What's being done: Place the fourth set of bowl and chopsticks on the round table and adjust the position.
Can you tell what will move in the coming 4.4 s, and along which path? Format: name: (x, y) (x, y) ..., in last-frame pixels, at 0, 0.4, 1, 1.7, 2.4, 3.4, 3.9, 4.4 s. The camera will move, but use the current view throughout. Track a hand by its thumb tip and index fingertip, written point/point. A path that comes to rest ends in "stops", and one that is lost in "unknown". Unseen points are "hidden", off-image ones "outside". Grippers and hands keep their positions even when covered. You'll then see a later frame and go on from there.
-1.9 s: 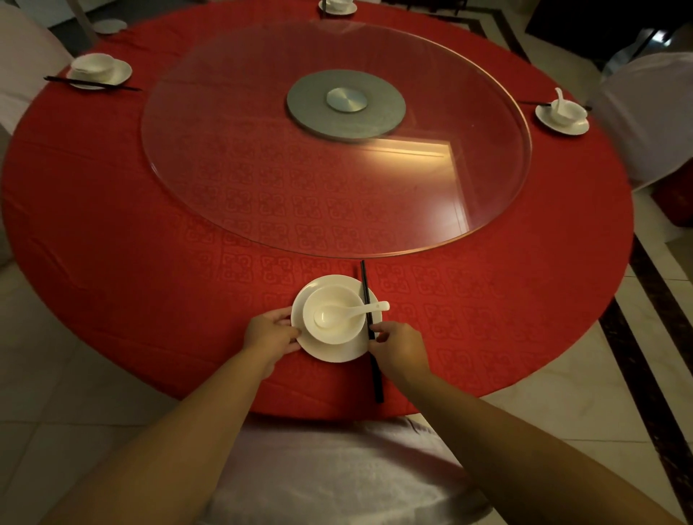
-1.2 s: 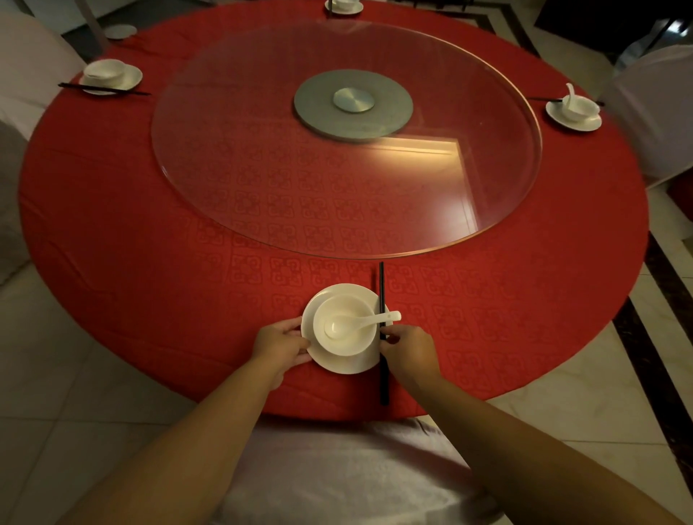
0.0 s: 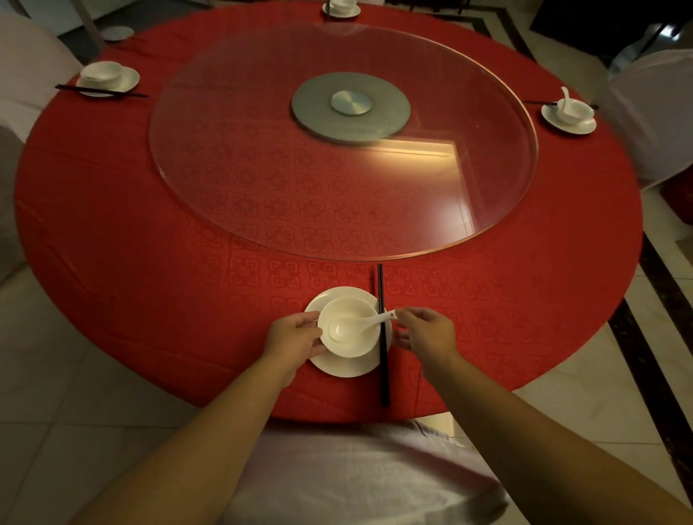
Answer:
left hand: (320, 334)/(319, 316) (321, 334)/(320, 317) (291, 322)/(289, 314) (303, 323)/(300, 316) (305, 334)/(307, 328) (328, 338)/(325, 326) (308, 333)/(305, 325) (303, 335)/(304, 331)
right hand: (398, 314)/(398, 315) (400, 324)/(404, 324) (413, 329)/(410, 329) (390, 339)/(388, 340) (389, 336)/(387, 333) (382, 350)/(381, 356) (397, 346)/(395, 347) (391, 342)/(387, 343)

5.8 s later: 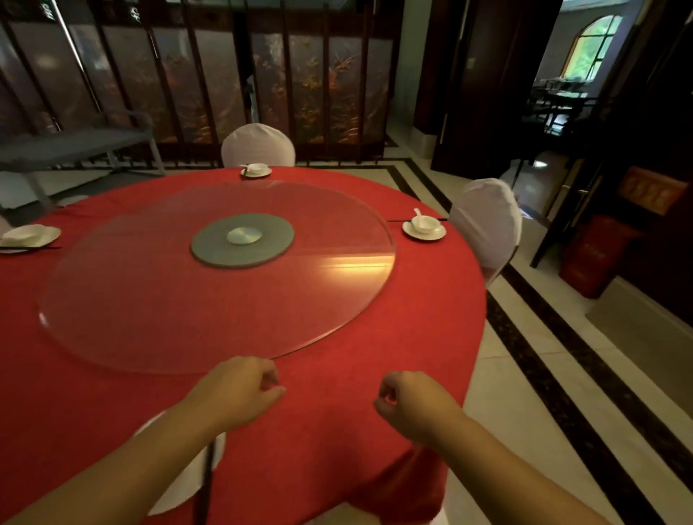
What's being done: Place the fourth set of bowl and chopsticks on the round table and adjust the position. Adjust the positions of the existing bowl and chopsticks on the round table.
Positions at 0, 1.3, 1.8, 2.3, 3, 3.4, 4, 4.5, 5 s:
left hand: (296, 384)/(285, 382) (448, 224)/(441, 229) (443, 232)/(444, 232) (438, 242)/(438, 241) (439, 243)/(436, 246) (440, 242)/(437, 245) (441, 243)/(437, 246) (433, 233)/(433, 234) (437, 233)/(431, 234)
right hand: (384, 392)/(389, 390) (469, 182)/(467, 185) (440, 193)/(439, 196) (427, 215)/(430, 216) (431, 218)/(431, 220) (428, 220)/(428, 222) (430, 221)/(429, 223) (415, 210)/(417, 214) (421, 213)/(422, 216)

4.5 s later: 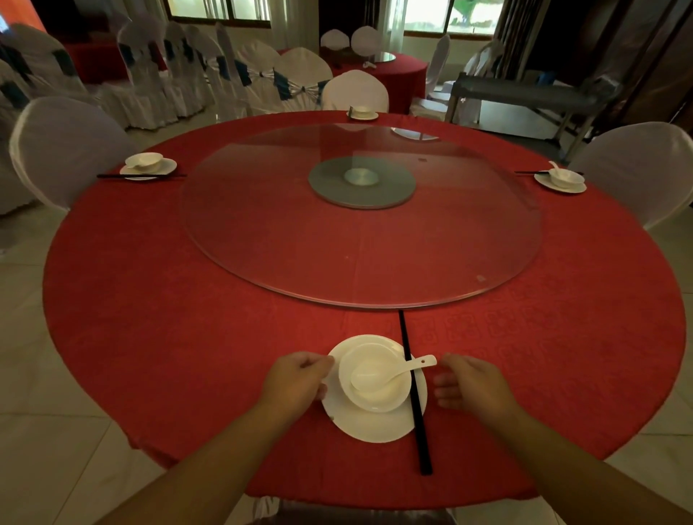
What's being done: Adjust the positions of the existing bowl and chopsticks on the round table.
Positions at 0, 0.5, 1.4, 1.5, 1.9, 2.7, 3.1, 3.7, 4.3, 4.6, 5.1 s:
pair of black chopsticks: (414, 390) (414, 390) (411, 391) (411, 390) (418, 365) stops
left hand: (328, 362)/(330, 366) (337, 383)/(338, 370) (320, 397)/(325, 381) (319, 397)/(325, 382) (321, 370)/(322, 363) outside outside (641, 176)/(630, 181) (585, 176)/(591, 180) (574, 186)/(575, 189) (581, 195)/(569, 190)
right hand: (443, 358)/(436, 366) (425, 364)/(422, 371) (425, 400)/(421, 397) (424, 399)/(421, 398) (440, 390)/(440, 393) outside outside (687, 133)/(684, 137) (594, 141)/(593, 143) (565, 159)/(567, 161) (560, 172)/(558, 174)

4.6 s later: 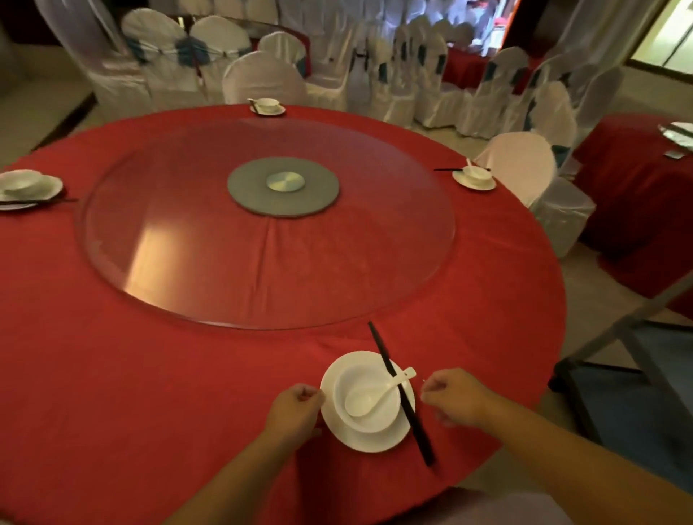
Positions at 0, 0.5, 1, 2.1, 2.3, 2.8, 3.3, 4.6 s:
white plate: (367, 402) (366, 403) (363, 411) (364, 410) (364, 410) (364, 411) (364, 413) (376, 415)
left hand: (323, 398)/(321, 403) (324, 428)/(327, 399) (317, 438)/(321, 406) outside outside (321, 437)/(318, 428) (324, 449)/(326, 422) (339, 415)/(334, 406)
right hand: (428, 397)/(427, 402) (409, 403)/(406, 403) (407, 408)/(398, 404) (453, 453)/(458, 463) (454, 444)/(458, 456) (406, 404)/(404, 400) (408, 411)/(401, 403) (429, 406)/(422, 399)

